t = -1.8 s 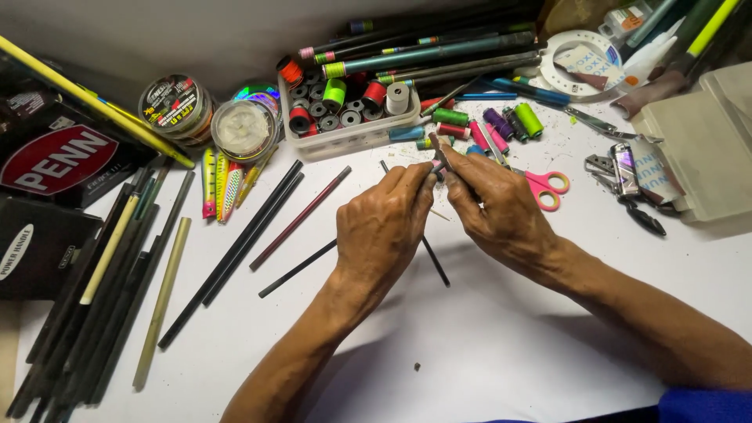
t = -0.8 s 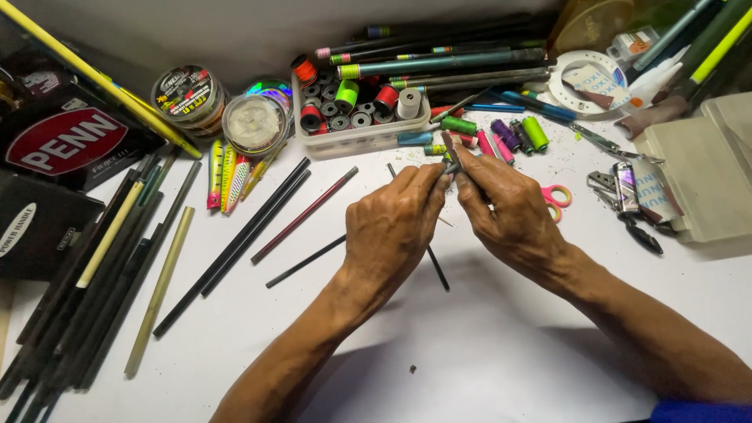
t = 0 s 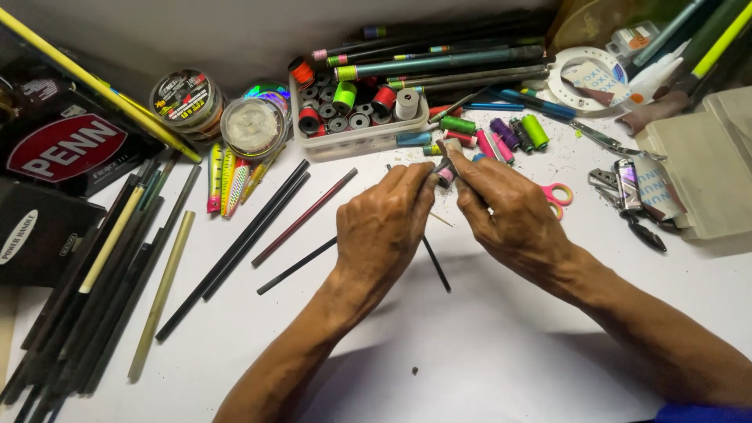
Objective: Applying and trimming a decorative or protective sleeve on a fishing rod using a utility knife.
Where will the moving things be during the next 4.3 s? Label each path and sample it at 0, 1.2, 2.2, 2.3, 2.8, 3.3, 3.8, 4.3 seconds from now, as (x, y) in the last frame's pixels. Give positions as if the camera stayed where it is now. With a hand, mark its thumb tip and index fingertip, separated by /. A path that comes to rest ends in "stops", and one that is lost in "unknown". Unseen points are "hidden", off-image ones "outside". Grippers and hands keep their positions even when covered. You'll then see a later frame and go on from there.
thin black rod section: (336, 240) (339, 245) (393, 241) (399, 251) (366, 234) stops
thick black rod section: (256, 236) (256, 236) (256, 236) (256, 236) (256, 236) (256, 236) (256, 236) (291, 199)
piece of sandpaper: (448, 155) (450, 152) (494, 136) (487, 139) (477, 151) (475, 153) (479, 155) (483, 153)
left hand: (435, 179)/(431, 172) (435, 177)/(430, 183) (426, 167)/(449, 185) (426, 166)/(443, 181) (361, 121)/(363, 127) (337, 134)/(331, 122) (297, 183)/(288, 166) (297, 201)/(283, 184)
right hand: (459, 179)/(444, 152) (458, 177)/(443, 153) (507, 145)/(513, 113) (503, 138)/(504, 113) (480, 169)/(472, 160) (483, 170)/(477, 154) (500, 157)/(495, 145) (502, 157)/(498, 142)

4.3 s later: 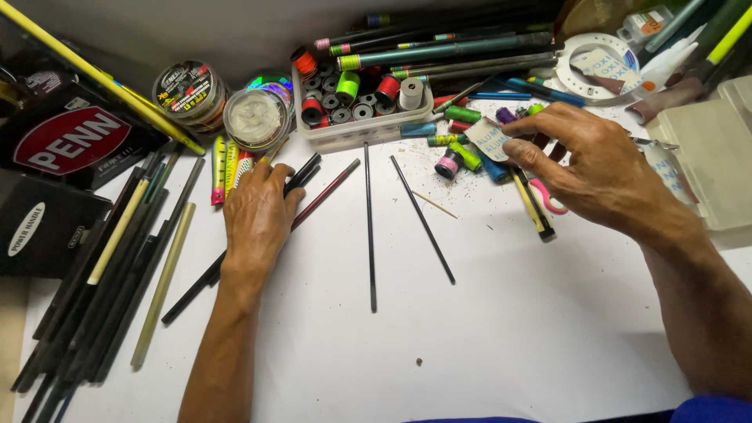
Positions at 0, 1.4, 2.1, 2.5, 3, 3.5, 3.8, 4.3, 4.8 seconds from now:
thick black rod section: (294, 190) (317, 160) (340, 164) (356, 197) (476, 147) (482, 160) (471, 196) (437, 215) (433, 219)
long black rod section: (223, 257) (235, 235) (248, 242) (261, 215) stops
piece of sandpaper: (489, 140) (488, 136) (476, 124) stops
yellow utility knife: (530, 203) (530, 203) (530, 203) (530, 203) (530, 203) (530, 203) (530, 203) (532, 194) (582, 108)
left hand: (300, 193)/(286, 175) (299, 177)/(304, 148) (329, 168)/(320, 138) (429, 178)/(446, 146) (384, 186)/(378, 169) (397, 200)/(389, 186) (457, 212)/(462, 193) (438, 162)/(451, 173) (436, 157)/(460, 167)
right hand: (509, 147)/(505, 132) (498, 160)/(497, 142) (495, 165)/(495, 143) (465, 183)/(452, 167) (553, 126)/(543, 106) (542, 119)/(529, 121) (488, 163)/(474, 171) (521, 198)/(533, 169) (598, 121)/(599, 113)

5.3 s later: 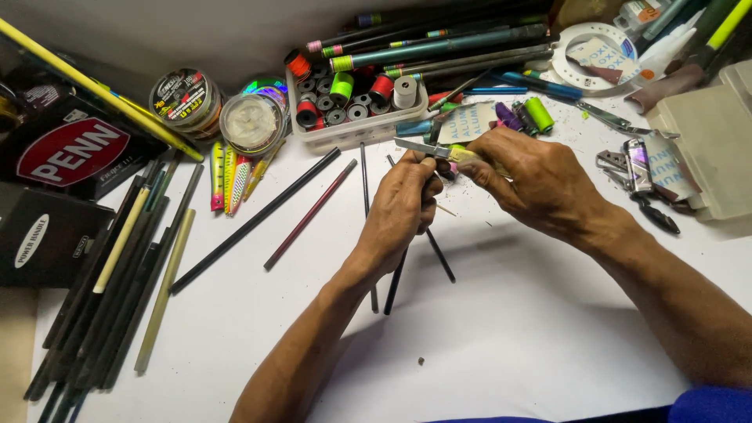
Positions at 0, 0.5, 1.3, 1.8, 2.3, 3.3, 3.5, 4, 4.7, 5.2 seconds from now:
left hand: (432, 159)/(429, 177) (432, 154)/(446, 173) (436, 160)/(445, 187) (437, 164)/(448, 187) (440, 161)/(444, 190) (432, 161)/(447, 177) (429, 165)/(447, 181) (430, 159)/(444, 186) (436, 158)/(443, 195) (440, 159)/(439, 196)
right hand: (469, 167)/(477, 160) (462, 163)/(474, 162) (463, 165)/(474, 166) (462, 170)/(472, 169) (461, 168)/(471, 168) (468, 159)/(461, 150) (459, 169)/(451, 157) (462, 159)/(456, 150) (468, 150)/(461, 144) (465, 159)/(458, 156)

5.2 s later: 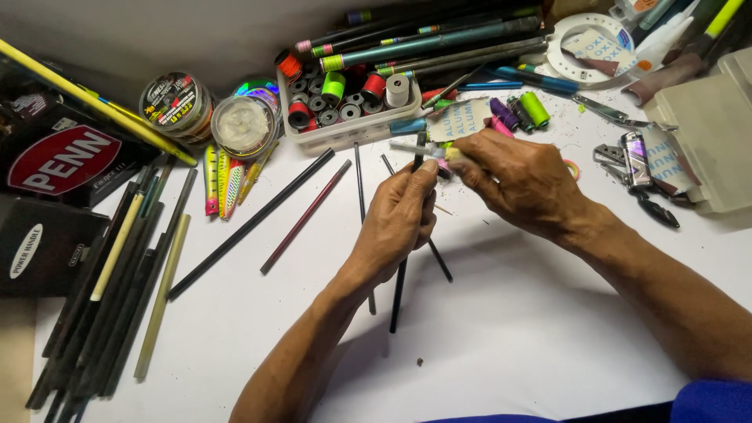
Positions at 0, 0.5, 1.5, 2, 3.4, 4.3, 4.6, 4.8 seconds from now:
yellow utility knife: (455, 154) (456, 152) (453, 161) (453, 159) (450, 163) (453, 160) (452, 158) (466, 140)
right hand: (458, 159)/(451, 155) (459, 155)/(454, 151) (454, 167)/(450, 160) (452, 167)/(454, 158) (450, 167)/(451, 161) (454, 166)/(452, 161) (453, 163)/(455, 158) (464, 149)/(464, 141)

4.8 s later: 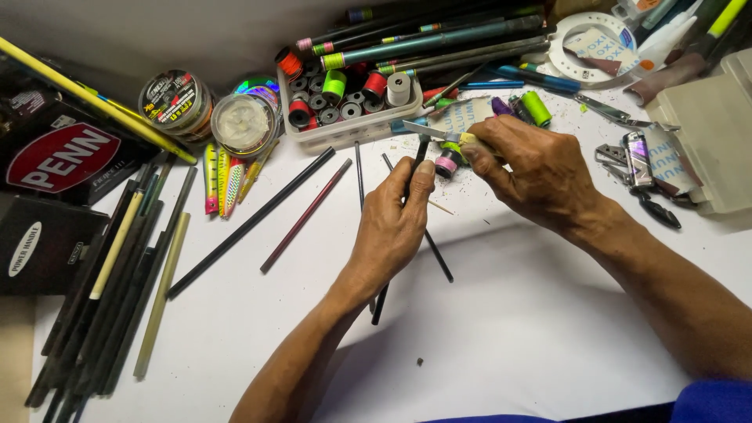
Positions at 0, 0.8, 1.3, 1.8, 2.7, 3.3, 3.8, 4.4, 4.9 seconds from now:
yellow utility knife: (469, 140) (455, 160) (458, 154) (461, 151) (458, 158) (455, 162) (454, 164) (454, 164) (459, 156)
left hand: (427, 162)/(434, 190) (426, 162)/(436, 194) (424, 156)/(435, 185) (427, 160)/(434, 187) (431, 162)/(437, 209) (437, 164)/(436, 209) (440, 171)/(438, 221) (437, 165)/(437, 218) (421, 174)/(435, 177)
right hand: (467, 148)/(467, 141) (456, 166)/(456, 160) (460, 157)/(458, 155) (460, 153)/(460, 152) (457, 162)/(456, 158) (456, 165)/(454, 161) (457, 167)/(455, 161) (455, 167)/(459, 163) (457, 160)/(457, 157)

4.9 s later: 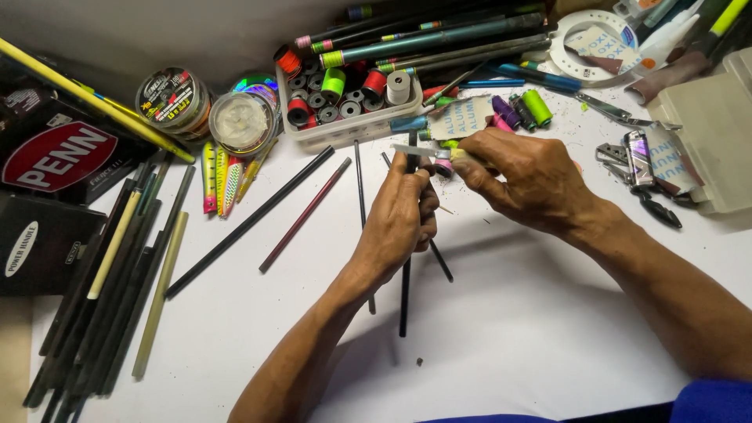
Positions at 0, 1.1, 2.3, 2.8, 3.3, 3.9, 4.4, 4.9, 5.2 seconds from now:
yellow utility knife: (459, 155) (466, 142) (474, 133) (473, 135) (462, 151) (493, 112) (488, 136) (481, 214) (482, 227)
left hand: (421, 173)/(435, 176) (425, 161)/(435, 191) (414, 165)/(438, 194) (423, 167)/(442, 178) (429, 167)/(442, 173) (418, 166)/(449, 170) (414, 157)/(440, 168) (388, 140)/(435, 181) (394, 143)/(435, 181)
right hand: (457, 159)/(457, 156) (461, 147)/(466, 146) (467, 137)/(473, 140) (466, 138)/(472, 139) (457, 154)/(462, 154) (488, 117)/(491, 109) (484, 134)/(487, 146) (456, 213)/(472, 216) (452, 223)/(471, 230)

